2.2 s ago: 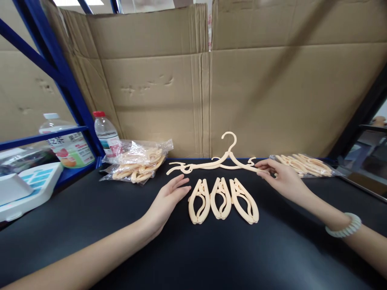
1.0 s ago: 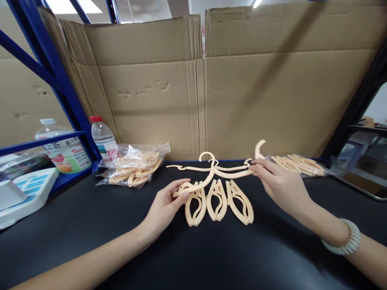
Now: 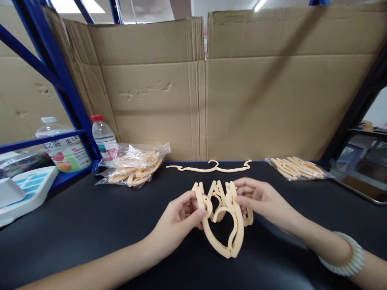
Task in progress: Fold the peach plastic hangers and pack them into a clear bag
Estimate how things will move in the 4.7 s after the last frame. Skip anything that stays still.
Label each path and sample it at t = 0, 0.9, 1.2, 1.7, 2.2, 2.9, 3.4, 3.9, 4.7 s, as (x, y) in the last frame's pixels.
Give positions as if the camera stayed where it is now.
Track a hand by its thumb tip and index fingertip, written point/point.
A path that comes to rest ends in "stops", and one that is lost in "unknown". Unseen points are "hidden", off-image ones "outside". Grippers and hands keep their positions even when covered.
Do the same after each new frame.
peach folding plastic hanger: (195, 196) (195, 196) (195, 196) (195, 196) (195, 196) (191, 190) stops
peach folding plastic hanger: (216, 195) (216, 195) (216, 195) (216, 195) (216, 195) (209, 190) (207, 187) stops
peach folding plastic hanger: (246, 208) (246, 208) (246, 208) (246, 208) (246, 208) (229, 193) (227, 189) stops
peach folding plastic hanger: (221, 220) (218, 218) (219, 222) (254, 188) (258, 199) (245, 188) stops
peach folding plastic hanger: (216, 168) (216, 168) (216, 168) (216, 168) (216, 168) (216, 168) (216, 168) (216, 168) (232, 146)
left hand: (211, 209)/(209, 205) (210, 210)/(208, 209) (212, 213)/(210, 211) (205, 210)/(206, 206) (211, 250)/(225, 224) (207, 238)/(215, 204) (203, 225)/(211, 199) (200, 218)/(209, 202) (190, 193)/(188, 177)
right hand: (233, 199)/(228, 191) (226, 215)/(217, 209) (224, 218)/(212, 214) (253, 180)/(243, 176) (258, 204)/(247, 182) (231, 211)/(224, 188) (240, 176)/(232, 171) (242, 171)/(239, 172) (259, 163)/(254, 162)

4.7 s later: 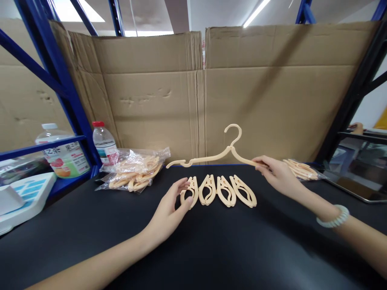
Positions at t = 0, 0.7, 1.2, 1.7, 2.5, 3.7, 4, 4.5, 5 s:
peach folding plastic hanger: (230, 150) (228, 159) (216, 177) (215, 178) (217, 192) (217, 215) (219, 215) (220, 215) (252, 177)
left hand: (191, 196)/(189, 180) (181, 187)/(174, 173) (190, 191)/(190, 180) (194, 192)/(193, 191) (194, 195)/(190, 186) (207, 210)/(203, 212) (210, 218)/(215, 206) (211, 219)/(215, 204) (204, 220)/(208, 212)
right hand: (256, 166)/(252, 165) (255, 175)/(251, 175) (248, 189)/(241, 187) (254, 179)/(251, 179) (252, 175)/(246, 171) (237, 239)/(215, 209) (241, 253)/(216, 211) (238, 238)/(222, 223) (252, 174)/(246, 175)

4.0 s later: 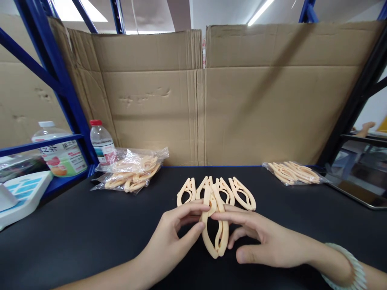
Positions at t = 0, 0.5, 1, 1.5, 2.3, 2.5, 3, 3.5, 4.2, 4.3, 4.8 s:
peach folding plastic hanger: (187, 193) (187, 193) (187, 193) (187, 193) (187, 172) stops
peach folding plastic hanger: (204, 188) (204, 188) (204, 188) (204, 188) (202, 172) stops
peach folding plastic hanger: (226, 192) (226, 192) (226, 192) (226, 192) (217, 174) stops
peach folding plastic hanger: (242, 193) (242, 193) (242, 193) (242, 193) (230, 173) stops
peach folding plastic hanger: (215, 222) (216, 221) (251, 180) (265, 194) (245, 173) (243, 172) stops
clear plastic bag: (135, 159) (135, 159) (135, 159) (135, 159) (135, 159) (135, 159) (135, 159) (149, 162) (238, 235) (239, 237) (215, 245)
left hand: (206, 223)/(211, 210) (208, 225)/(212, 208) (200, 225)/(204, 216) (197, 226)/(206, 212) (207, 198)/(205, 179) (202, 194)/(204, 178) (165, 175)/(172, 164) (157, 171)/(161, 172) (196, 207)/(201, 205) (195, 200)/(197, 195) (196, 192)/(193, 188)
right hand: (238, 262)/(212, 216) (235, 246)/(218, 229) (251, 176)/(245, 178) (259, 194)/(255, 184) (221, 189)/(218, 175) (223, 182)/(220, 171) (237, 189)/(231, 182) (238, 186)/(233, 184) (238, 177)/(232, 187) (233, 185)/(232, 191) (227, 189)/(227, 190)

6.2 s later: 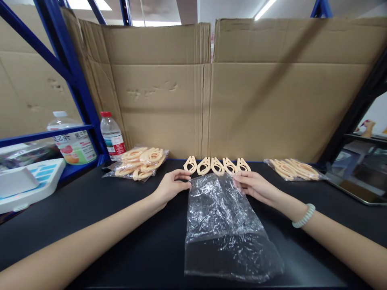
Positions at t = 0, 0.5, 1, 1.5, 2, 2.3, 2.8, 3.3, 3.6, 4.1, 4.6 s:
peach folding plastic hanger: (243, 166) (243, 166) (243, 166) (243, 166) (244, 166) (245, 167) (256, 174) (259, 175) (257, 166) (248, 206) (232, 197)
clear plastic bag: (225, 226) (228, 222) (219, 207) (220, 202) stops
left hand: (193, 186)/(192, 175) (192, 182)/(191, 173) (192, 178)/(188, 172) (197, 186)/(200, 176) (214, 233)/(227, 218) (214, 233)/(228, 218) (213, 230)/(227, 225) (212, 229)/(228, 222) (212, 229)/(227, 220) (212, 230)/(228, 222) (212, 231)/(228, 224)
right hand: (233, 178)/(238, 184) (236, 174)/(238, 177) (233, 184)/(236, 186) (246, 170)/(249, 177) (258, 176)/(235, 167) (255, 174)/(237, 169) (266, 182)/(251, 166) (270, 180)/(260, 176) (264, 161)/(263, 159) (254, 212)/(256, 216) (234, 223)/(231, 216)

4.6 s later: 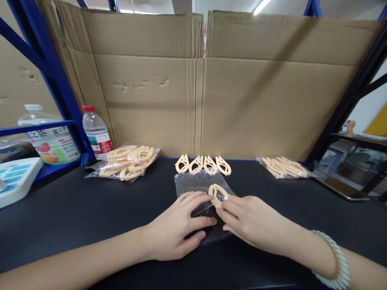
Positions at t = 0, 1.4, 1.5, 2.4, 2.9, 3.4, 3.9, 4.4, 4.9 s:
peach folding plastic hanger: (223, 165) (224, 166) (225, 166) (239, 174) (232, 199) (186, 193) (191, 199) stops
peach folding plastic hanger: (221, 198) (215, 188) stops
clear plastic bag: (209, 204) (212, 207) (212, 207) (205, 205) (204, 206) (203, 206) (205, 206) (213, 212) (214, 214)
left hand: (200, 234)/(217, 225) (203, 239)/(222, 231) (203, 238)/(222, 231) (202, 237)/(220, 220) (198, 235)/(218, 203) (198, 237)/(218, 205) (202, 239)/(221, 219) (204, 251)/(229, 236) (204, 254)/(230, 240)
right hand: (223, 224)/(221, 217) (243, 180)/(223, 175) (242, 181)/(225, 179) (249, 169)/(243, 168) (242, 199)/(241, 195) (220, 225)/(203, 220) (233, 181)/(221, 177) (230, 177)/(213, 166) (230, 176)/(218, 173)

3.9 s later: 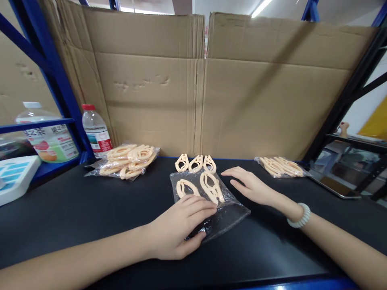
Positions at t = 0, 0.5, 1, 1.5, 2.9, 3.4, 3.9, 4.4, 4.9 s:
peach folding plastic hanger: (209, 164) (209, 164) (214, 164) (213, 165) (199, 190) (197, 189) (197, 186) (199, 187) (210, 180)
clear plastic bag: (206, 203) (214, 209) (215, 210) (214, 211) (211, 206) stops
left hand: (203, 234)/(222, 215) (205, 246)/(230, 230) (205, 248)/(231, 234) (203, 252)/(227, 236) (207, 201)/(205, 195) (203, 199)/(202, 186) (199, 189)/(202, 187) (200, 189)/(201, 189) (202, 215)/(201, 204)
right hand: (233, 179)/(221, 175) (230, 176)/(213, 165) (230, 175)/(218, 172) (219, 165)/(207, 163) (212, 195)/(217, 203) (213, 195)/(215, 207) (213, 203)/(205, 189) (215, 216)/(202, 212) (233, 181)/(226, 177)

